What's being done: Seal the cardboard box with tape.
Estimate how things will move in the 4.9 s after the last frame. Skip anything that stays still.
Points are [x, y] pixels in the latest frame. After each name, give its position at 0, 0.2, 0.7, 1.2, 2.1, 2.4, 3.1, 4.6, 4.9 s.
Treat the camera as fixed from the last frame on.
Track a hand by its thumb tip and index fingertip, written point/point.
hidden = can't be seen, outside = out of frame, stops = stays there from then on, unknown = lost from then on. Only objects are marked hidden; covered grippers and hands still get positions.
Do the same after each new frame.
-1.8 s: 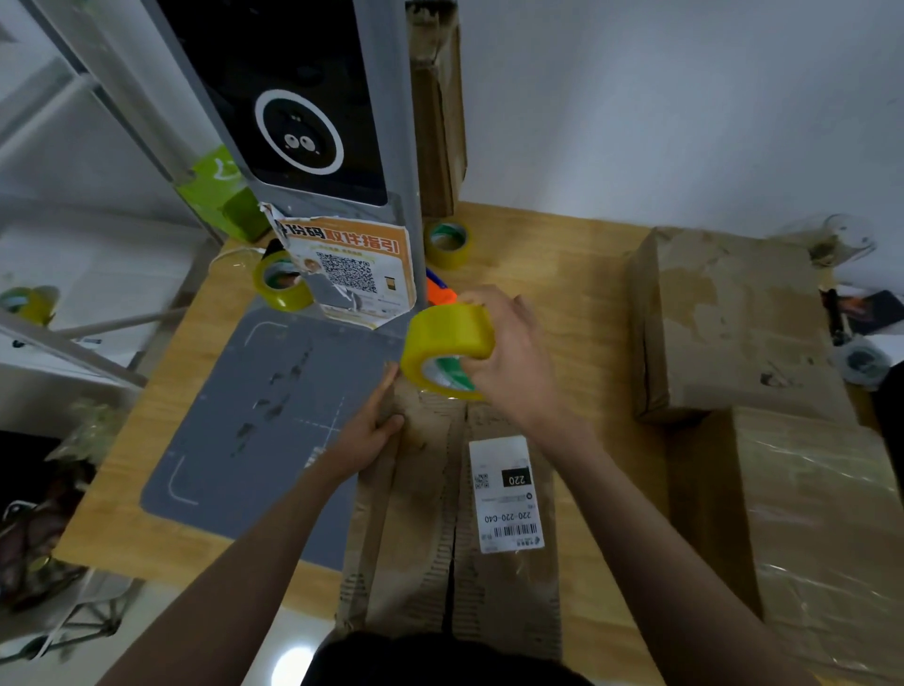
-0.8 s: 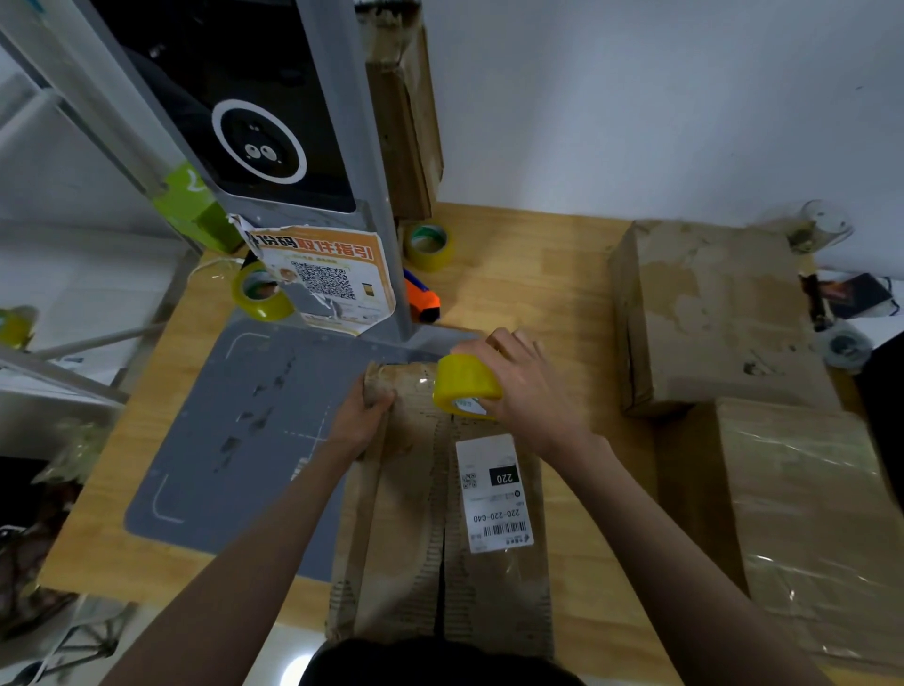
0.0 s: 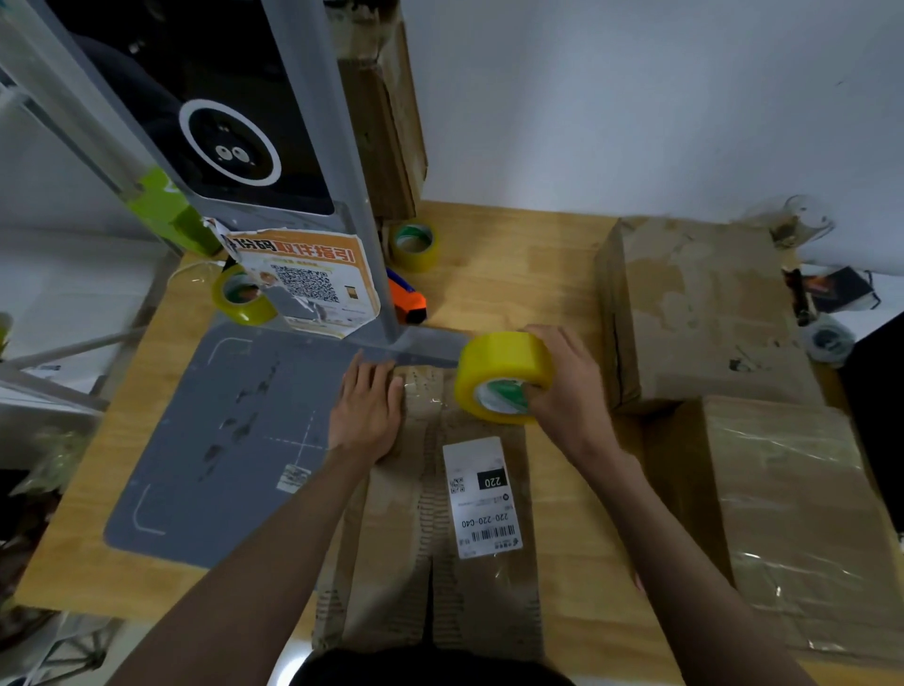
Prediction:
yellow tape roll: [503, 376] [566, 375] [566, 394] [566, 408] [569, 421] [575, 419] [571, 417] [585, 415] [573, 417]
small pink cutter: hidden [648, 571] [648, 571] hidden hidden hidden [599, 467] [560, 411] [559, 435]
left hand: [394, 378]/[390, 373] [398, 378]/[392, 375] [397, 379]/[390, 373] [434, 360]/[430, 343] [548, 391]/[530, 393] [546, 390]/[531, 392] [543, 387]/[542, 386] [559, 388]/[547, 404] [560, 401]/[555, 407]
right hand: [539, 380]/[521, 335] [601, 379]/[586, 330] [576, 406]/[587, 364] [589, 431]/[594, 383] [580, 463]/[607, 427] [616, 553]/[632, 517] [573, 464]/[577, 455] [554, 410]/[554, 408] [558, 434]/[550, 431]

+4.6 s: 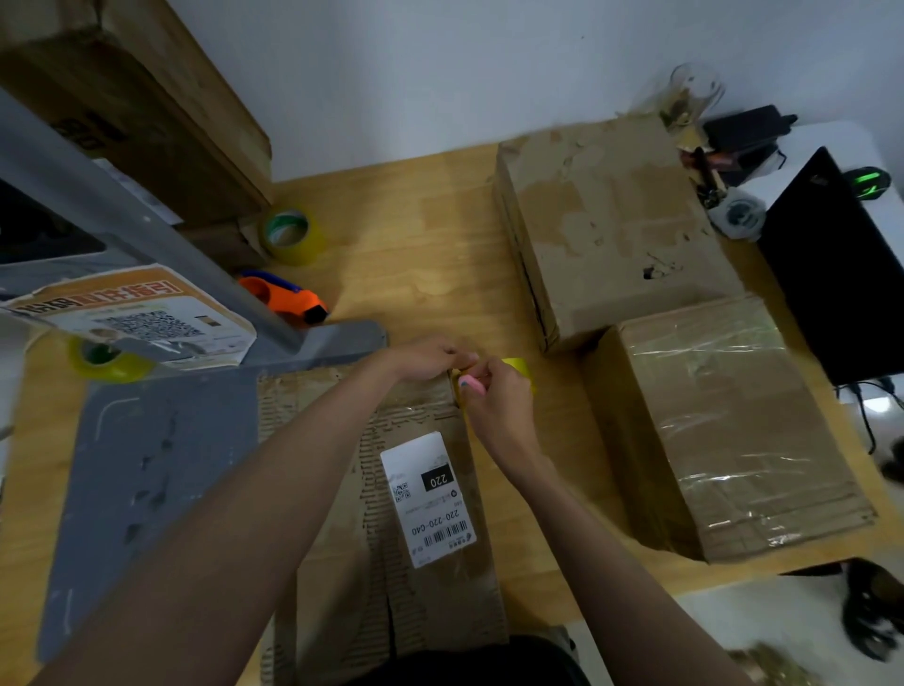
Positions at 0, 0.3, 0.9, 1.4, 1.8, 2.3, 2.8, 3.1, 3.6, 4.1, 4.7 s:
cardboard box with white shipping label: [379, 516] [377, 517] [369, 518] [367, 518] [361, 543] stops
yellow tape roll: [508, 375] [496, 380] [486, 394] [480, 386] [484, 379] [498, 400] [523, 425] [533, 429] [544, 451] [528, 485] [526, 483]
small pink cutter: [472, 385] [479, 410] [496, 437] [508, 456] [516, 470] stops
left hand: [474, 355]/[469, 373] [478, 369]/[477, 374] [461, 386]/[461, 373] [437, 357]/[446, 342] [443, 379]/[423, 327] [499, 408]/[479, 325] [541, 394]/[503, 327] [535, 390]/[506, 338] [538, 387]/[528, 368] [523, 398]/[507, 386] [522, 402]/[520, 386]
right hand: [471, 382]/[470, 379] [482, 406]/[474, 405] [504, 472]/[511, 460] [499, 442]/[484, 407] [492, 414]/[500, 389] [503, 427]/[513, 403] [526, 445]/[534, 422] [528, 452]/[537, 429] [517, 469]/[534, 464] [495, 490]/[493, 438] [500, 478]/[496, 423]

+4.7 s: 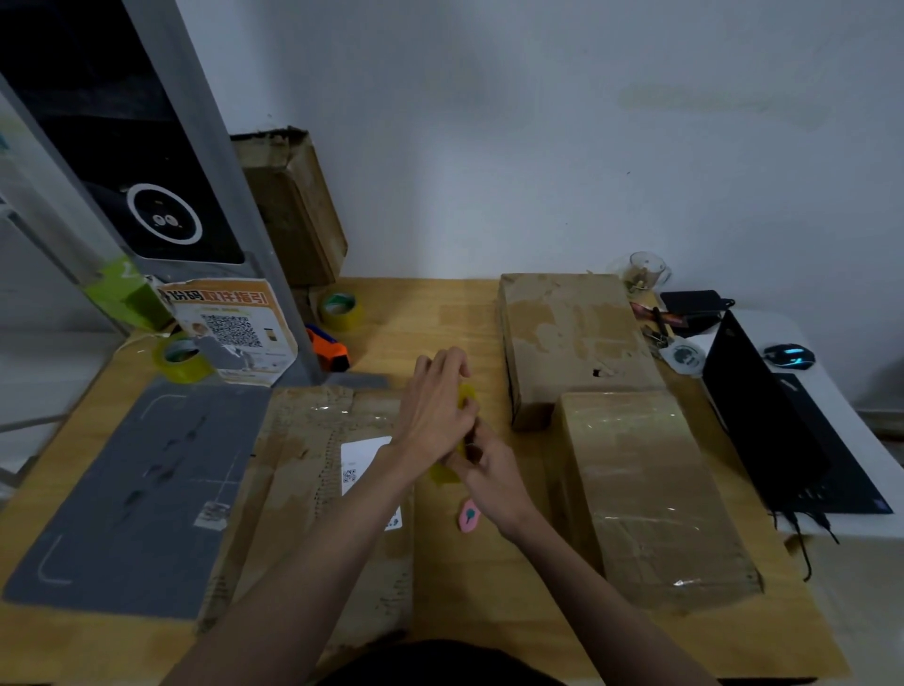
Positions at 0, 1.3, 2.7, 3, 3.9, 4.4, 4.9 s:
yellow tape roll: [455, 437] [443, 443] [470, 450] [471, 454] [466, 522] [478, 581] [446, 577]
left hand: [467, 399]/[465, 379] [447, 405]/[444, 377] [427, 417]/[424, 429] [433, 434]/[427, 428] [416, 486]/[413, 476] [432, 558]/[387, 475] [378, 554]/[349, 472]
right hand: [442, 451]/[448, 416] [431, 457]/[443, 448] [476, 418]/[475, 420] [462, 429]/[484, 448] [445, 503]/[442, 489] [454, 534]/[457, 539] [422, 541]/[434, 555]

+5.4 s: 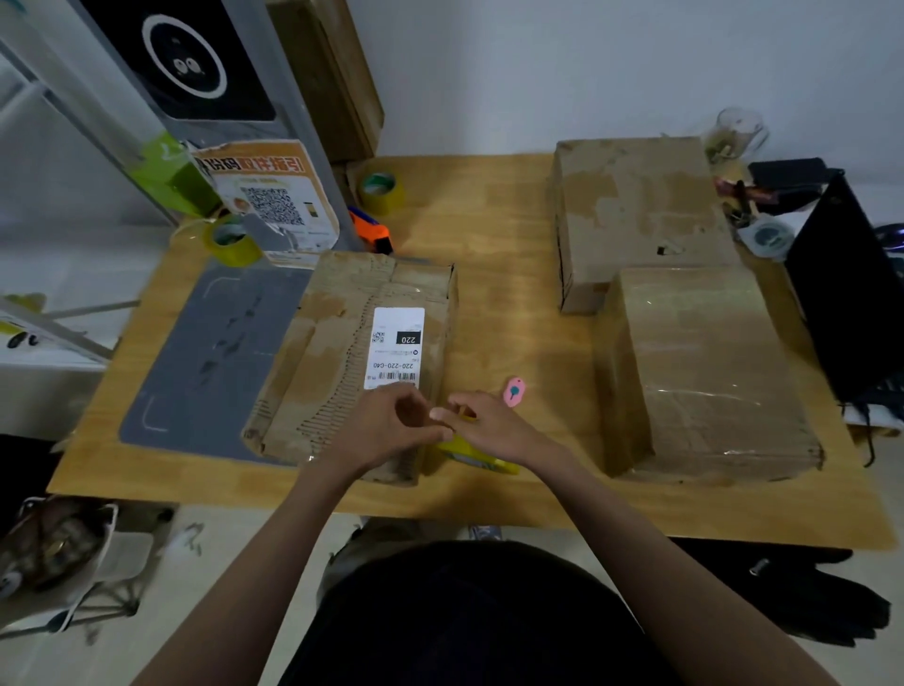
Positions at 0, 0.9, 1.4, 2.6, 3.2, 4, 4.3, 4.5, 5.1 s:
yellow tape roll: [475, 444] [471, 436] [475, 439] [464, 450] [459, 450] [459, 451] stops
left hand: [450, 433]/[428, 421] [399, 389]/[391, 396] [295, 378]/[286, 395] [291, 397]/[254, 404] [311, 416]/[261, 412] [331, 422]/[265, 408] [311, 416]/[268, 426] [316, 419]/[270, 428] [279, 403]/[259, 415]
right hand: [428, 406]/[459, 425] [446, 408]/[456, 409] [448, 424]/[467, 435] [428, 429]/[462, 424] stops

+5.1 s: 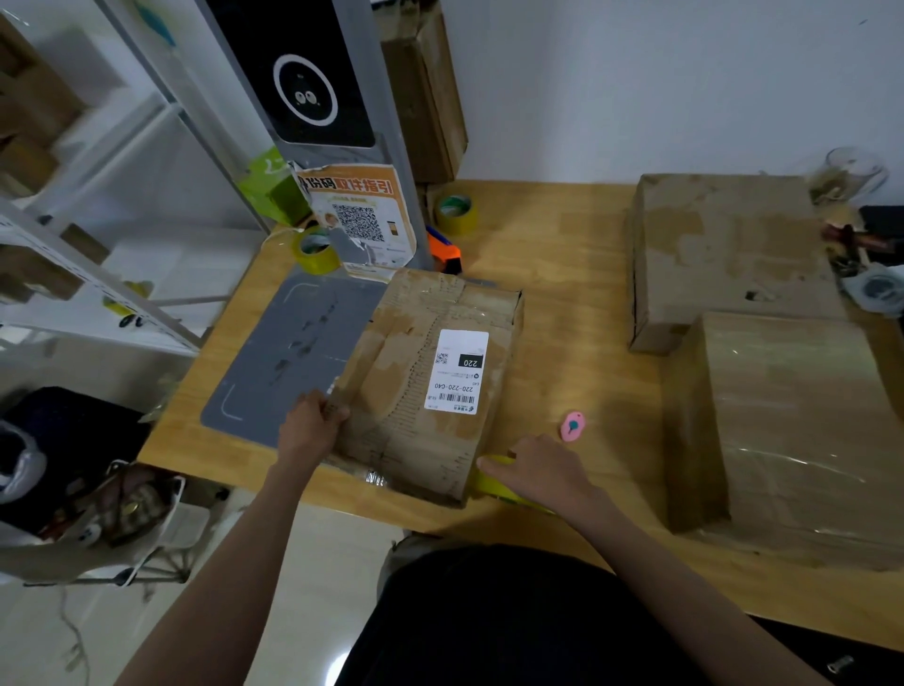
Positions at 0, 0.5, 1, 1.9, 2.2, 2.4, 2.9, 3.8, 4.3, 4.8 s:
cardboard box with white shipping label: [425, 385] [426, 382] [426, 382] [425, 381] [424, 378] [449, 379] [522, 337] [509, 321] [496, 326] [496, 327]
yellow tape roll: [507, 481] [510, 481] [516, 488] [520, 486] [525, 484] [557, 484] [638, 398] [537, 347] [580, 383] [605, 400]
left hand: [344, 408]/[325, 417] [424, 435]/[416, 388] [392, 399]/[371, 361] [360, 374]/[354, 397] [364, 376]/[355, 389] [384, 383]/[380, 396] [453, 361]/[452, 381] [508, 320]/[509, 275] [486, 308]/[491, 267] [484, 306]/[490, 268]
right hand: [481, 454]/[515, 467] [482, 453]/[513, 458] [488, 461]/[526, 476] [523, 526]/[529, 479] [539, 523]/[541, 490] [575, 526]/[571, 486] [650, 427]/[668, 384] [551, 370]/[570, 324] [567, 394]/[567, 339] [571, 395]/[585, 360]

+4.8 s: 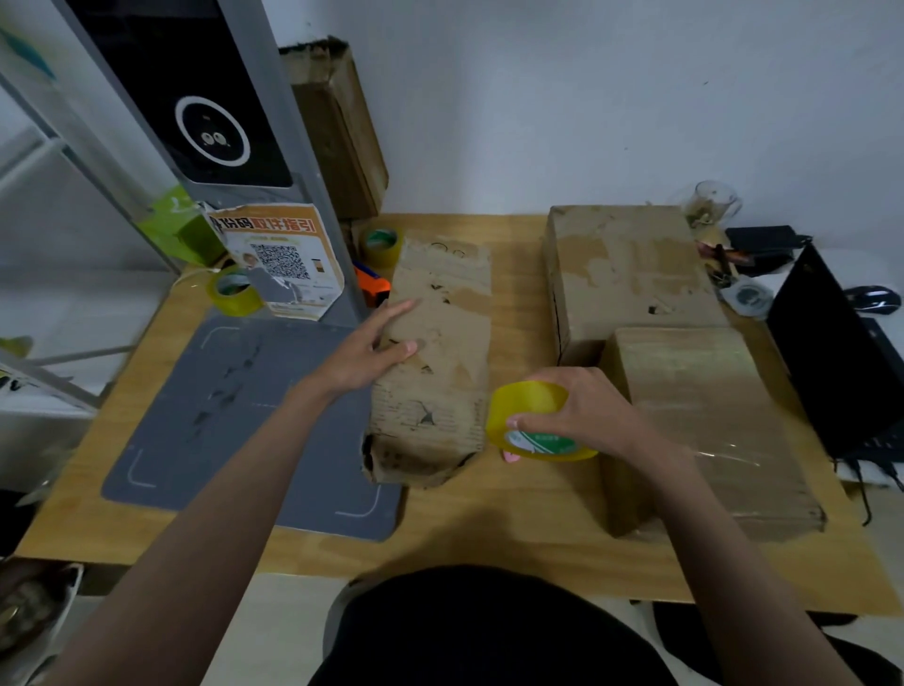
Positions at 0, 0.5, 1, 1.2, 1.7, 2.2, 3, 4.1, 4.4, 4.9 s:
cardboard box with white shipping label: [431, 359] [431, 361] [420, 360] [422, 361] [425, 360] [430, 365] [411, 360] [423, 371] stops
yellow tape roll: [540, 421] [539, 419] [520, 423] [521, 427] [523, 428] [543, 446] [479, 427] [471, 419] [436, 412] [445, 409]
left hand: [418, 340]/[420, 302] [425, 352]/[420, 302] [406, 411]/[411, 309] [408, 410]/[411, 310] [411, 406]/[414, 310] [416, 409]/[420, 311] [397, 395]/[378, 304] [345, 401]/[361, 410] [366, 365]/[355, 381] [377, 371]/[349, 373]
right hand: [508, 421]/[518, 384] [501, 420]/[513, 380] [501, 443]/[501, 395] [518, 451]/[526, 402] [540, 442]/[531, 385] [544, 452]/[539, 413] [464, 445]/[470, 394] [460, 431]/[433, 373] [442, 428]/[438, 374] [453, 429]/[471, 398]

